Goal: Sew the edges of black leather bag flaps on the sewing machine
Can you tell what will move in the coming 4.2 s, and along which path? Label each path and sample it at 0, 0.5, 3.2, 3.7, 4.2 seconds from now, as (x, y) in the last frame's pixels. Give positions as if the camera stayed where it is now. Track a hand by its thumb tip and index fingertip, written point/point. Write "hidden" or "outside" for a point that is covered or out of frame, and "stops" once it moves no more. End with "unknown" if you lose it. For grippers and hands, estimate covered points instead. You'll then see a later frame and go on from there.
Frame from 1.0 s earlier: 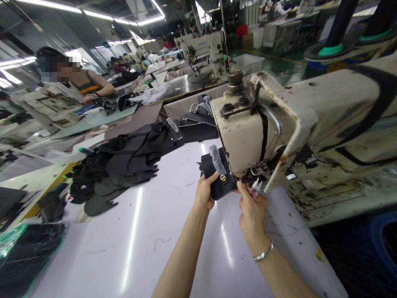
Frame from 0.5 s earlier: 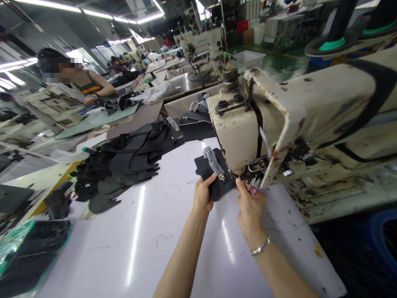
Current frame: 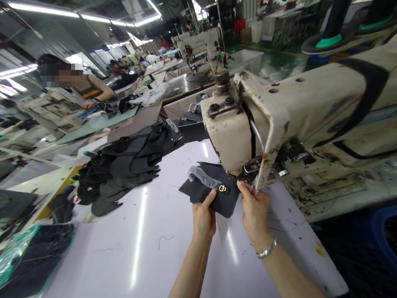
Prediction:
black leather bag flap with wrapped handle and gold rings: (212, 189) (223, 210) hidden (229, 201) (229, 201)
pink thread snips: (253, 190) (258, 198) hidden (269, 195) (268, 196)
black leather flap piece: (210, 169) (210, 169) (184, 129) (195, 133) (195, 133)
left hand: (217, 189)/(211, 184) (231, 209)/(226, 218) (197, 129)/(199, 111) (271, 236)/(273, 235) (249, 206)/(255, 216)
right hand: (238, 181)/(245, 196) (245, 194)/(253, 210) unknown

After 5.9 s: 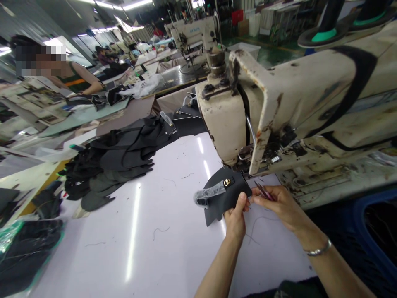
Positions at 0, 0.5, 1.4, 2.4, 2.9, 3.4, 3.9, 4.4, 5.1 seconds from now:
black leather bag flap with wrapped handle and gold rings: (226, 194) (225, 195) (217, 195) (208, 196) (209, 193) (212, 186) (211, 183) (211, 182) (219, 218)
pink thread snips: (264, 192) (262, 192) (261, 190) (256, 187) (254, 185) (252, 180) (253, 182) (249, 179) (247, 182)
left hand: (242, 193)/(246, 204) (243, 192)/(246, 204) (239, 179)/(232, 166) (240, 171)/(237, 171) (241, 176)/(241, 166) (241, 173)/(242, 171) (236, 174)/(235, 174) (234, 173)/(231, 174) (231, 172)/(234, 187)
right hand: (252, 197)/(252, 202) (249, 194)/(253, 203) (246, 190)/(253, 202) (243, 185)/(250, 198) (241, 182)/(248, 196) (238, 177)/(246, 191) (235, 174)/(240, 187) (234, 172)/(233, 185) (234, 174)/(235, 183)

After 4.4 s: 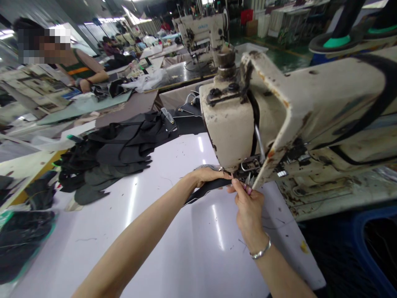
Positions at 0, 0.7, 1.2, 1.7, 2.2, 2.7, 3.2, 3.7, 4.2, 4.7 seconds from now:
black leather bag flap with wrapped handle and gold rings: (210, 186) (215, 225) (249, 233) (252, 227) (248, 230) (247, 225) (245, 226) (249, 228) (247, 220) (243, 208)
pink thread snips: (249, 186) (247, 189) (257, 190) (257, 191) (262, 199) (261, 199) (264, 202) (269, 200) (268, 194) (263, 186)
left hand: (234, 178)/(231, 179) (231, 177)/(233, 192) (234, 181)/(247, 188) (235, 178)/(248, 182) (207, 231)/(207, 219) (247, 216)/(243, 206) (245, 213)/(241, 204) (242, 194)/(243, 193) (237, 186)/(241, 186) (233, 178)/(236, 175)
right hand: (234, 178)/(231, 190) (234, 180)/(234, 189) (238, 186)/(240, 189) (237, 195)/(238, 196) (238, 211)/(237, 207) (239, 205)/(243, 205) (246, 204)/(243, 200) (248, 200)/(253, 212) (246, 194)/(253, 208) (241, 183)/(244, 190)

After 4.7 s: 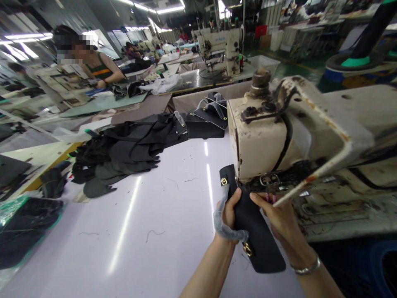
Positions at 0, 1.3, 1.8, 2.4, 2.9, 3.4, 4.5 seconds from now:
black leather bag flap with wrapped handle and gold rings: (250, 221) (242, 205) (233, 199) (227, 197) (227, 197) (227, 196) (236, 199)
pink thread snips: (273, 199) (268, 197) (269, 195) (263, 194) (262, 196) (261, 198) (266, 199)
left hand: (242, 188)/(244, 185) (243, 185)/(245, 185) (243, 181)/(240, 177) (240, 178)/(238, 175) (238, 175)/(236, 175) (240, 182)/(238, 176) (240, 184)/(244, 179)
right hand: (250, 194)/(253, 202) (249, 189)/(255, 203) (246, 188)/(254, 198) (244, 188)/(245, 195) (243, 188)/(244, 197) (240, 190)/(243, 200) (241, 192)/(245, 193)

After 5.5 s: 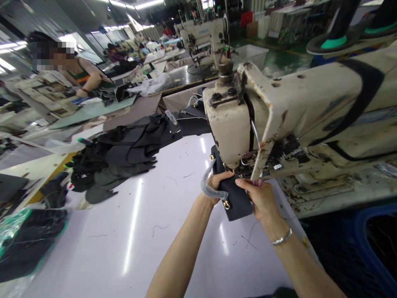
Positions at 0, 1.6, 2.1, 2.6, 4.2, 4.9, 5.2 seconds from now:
black leather bag flap with wrapped handle and gold rings: (231, 186) (235, 183) (231, 179) (229, 174) (219, 164) (213, 167) (209, 175)
pink thread snips: (258, 182) hidden (263, 181) (264, 188) (247, 184) stops

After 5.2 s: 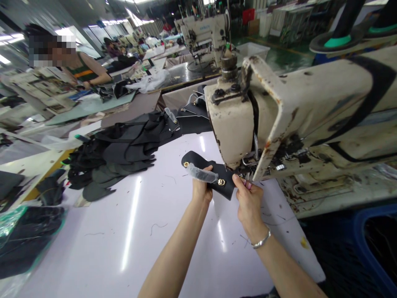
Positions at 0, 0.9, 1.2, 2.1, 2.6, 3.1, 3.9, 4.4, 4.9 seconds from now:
black leather bag flap with wrapped handle and gold rings: (208, 174) (209, 200) (224, 196) (203, 195) (204, 194) (204, 190) (214, 189) (208, 186) (208, 183)
pink thread snips: (247, 183) (258, 183) (258, 183) (256, 181) (259, 187) (258, 191) (258, 188) (255, 185) (247, 186)
left hand: (214, 166)/(212, 167) (236, 230)/(241, 246) (233, 204)/(223, 181) (232, 178)/(232, 172) (237, 181)/(231, 172) (239, 177)/(234, 172) (241, 176)/(239, 169) (239, 176)/(239, 168) (236, 176)/(232, 176)
right hand: (234, 175)/(244, 192) (240, 181)/(249, 189) (239, 181)/(246, 189) (239, 179)/(251, 186) (243, 185)/(258, 196) (243, 188)/(245, 199) (241, 181)/(238, 194) (239, 176)/(234, 189) (236, 173)/(228, 186)

